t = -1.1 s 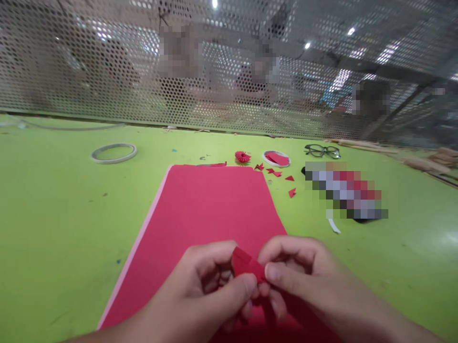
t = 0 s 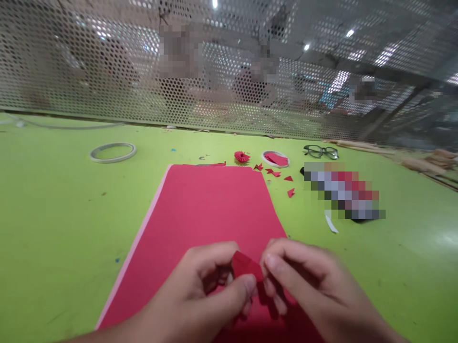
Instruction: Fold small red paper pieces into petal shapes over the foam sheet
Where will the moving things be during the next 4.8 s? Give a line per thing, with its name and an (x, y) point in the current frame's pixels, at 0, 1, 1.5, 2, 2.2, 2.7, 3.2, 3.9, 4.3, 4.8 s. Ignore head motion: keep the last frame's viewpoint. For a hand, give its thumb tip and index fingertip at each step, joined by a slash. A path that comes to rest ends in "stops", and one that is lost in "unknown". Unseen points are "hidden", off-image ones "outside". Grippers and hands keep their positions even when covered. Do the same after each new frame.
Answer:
small folded red paper petal: (248, 268) (252, 280) (254, 287) (250, 285) (249, 289) (258, 280) (255, 288) (254, 290) (246, 279) (244, 256)
left hand: (268, 271)/(250, 292) (252, 268)/(242, 305) (254, 287)/(230, 320) (274, 267)/(260, 308) (280, 266)/(265, 299) (251, 274)/(252, 303) (239, 286)/(250, 322) (252, 301)/(256, 342) (240, 279)/(252, 313) (253, 248)/(252, 280)
right hand: (256, 262)/(267, 290) (255, 271)/(262, 282) (262, 282)/(256, 309) unknown

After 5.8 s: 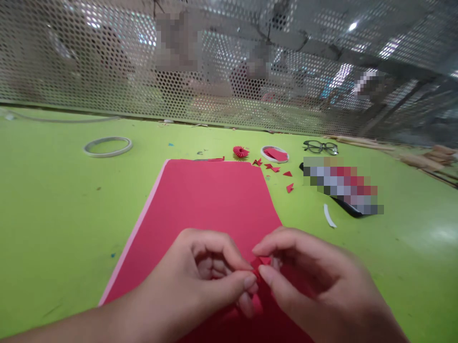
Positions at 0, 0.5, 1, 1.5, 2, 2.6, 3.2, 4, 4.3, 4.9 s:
small folded red paper petal: (260, 265) (261, 265) (251, 271) (252, 274) (250, 276) (251, 270) (249, 268) (246, 265) (248, 269) (249, 280)
left hand: (268, 292)/(255, 289) (266, 295)/(257, 291) (258, 278)/(244, 286) (258, 281)/(241, 287) (272, 270)/(255, 265) (255, 277)/(247, 284) (254, 271)/(247, 278) (251, 268)/(237, 267) (253, 273)/(239, 281) (248, 271)/(247, 286)
right hand: (264, 269)/(252, 268) (261, 270)/(249, 263) (261, 267)/(255, 277) (266, 259)/(255, 278) (270, 281)/(263, 314) (258, 262)/(256, 283) (258, 267)/(248, 266) (263, 261)/(252, 280) (258, 261)/(256, 291) (249, 269)/(256, 289)

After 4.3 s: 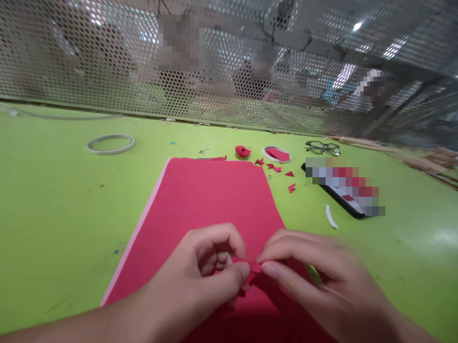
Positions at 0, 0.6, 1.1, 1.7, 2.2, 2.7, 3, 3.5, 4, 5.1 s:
small folded red paper petal: (250, 268) (251, 278) (250, 282) (250, 278) (255, 282) (250, 272) (251, 272) (246, 257) (243, 256) (249, 261)
left hand: (256, 271)/(242, 280) (250, 270)/(250, 284) (251, 272)/(251, 287) (254, 272)/(251, 281) (264, 270)/(256, 277) (246, 270)/(248, 275) (250, 271)/(254, 279) (248, 260)/(243, 247) (255, 271)/(238, 247) (239, 260)/(248, 283)
right hand: (260, 260)/(259, 289) (252, 268)/(259, 287) (262, 269)/(261, 301) (263, 269)/(259, 290) (271, 275)/(256, 293) (262, 259)/(261, 281) (256, 273)/(259, 275) (254, 271)/(259, 278) (256, 267)/(262, 282) (263, 274)/(266, 277)

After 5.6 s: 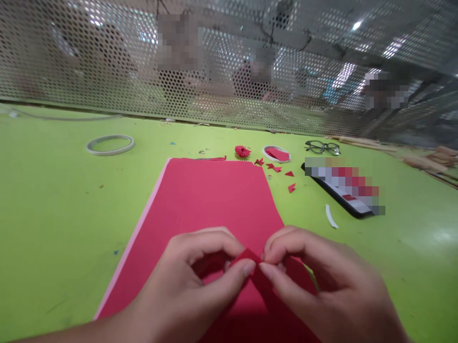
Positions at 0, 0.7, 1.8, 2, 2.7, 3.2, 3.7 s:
small folded red paper petal: (249, 258) (252, 260) (252, 258) (256, 256) (248, 253) (248, 248) (253, 253)
left hand: (251, 258)/(255, 280) (247, 261)/(251, 293) (248, 260)/(248, 288) (247, 262)/(242, 300) (248, 263)/(250, 297) (250, 257)/(245, 285) (237, 259)/(242, 284)
right hand: (267, 261)/(270, 275) (263, 258)/(270, 275) (260, 260)/(262, 276) (270, 260)/(274, 275) (268, 273)/(249, 264) (264, 250)/(252, 261) (246, 251)/(253, 262)

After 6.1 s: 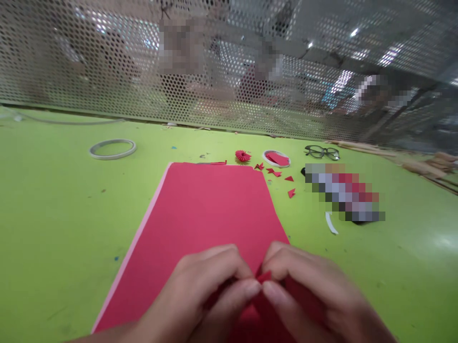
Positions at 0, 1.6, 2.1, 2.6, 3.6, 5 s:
small red paper rectangle: hidden (277, 158) (281, 158) (255, 255) (254, 254) (258, 267)

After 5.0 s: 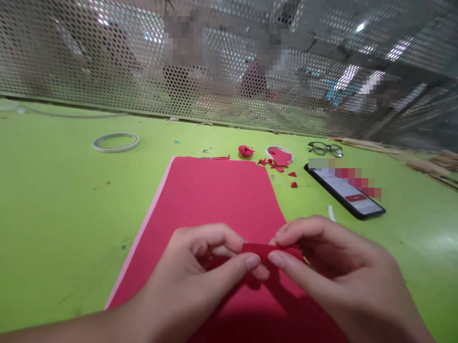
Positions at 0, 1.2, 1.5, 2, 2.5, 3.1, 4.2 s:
small red paper rectangle: (263, 253) (264, 257) (263, 257) (261, 262) (260, 264) (267, 261) (265, 271)
left hand: (262, 255)/(260, 272) (261, 255)/(268, 281) (261, 257)/(270, 288) (256, 258)/(265, 282) (258, 261)/(266, 283) (255, 271)/(238, 294) (250, 270)/(258, 314)
right hand: (268, 249)/(280, 250) (270, 250)/(280, 259) (269, 251)/(278, 261) (267, 256)/(267, 276) (269, 259)/(267, 277) (266, 268)/(277, 273) (265, 268)/(268, 284)

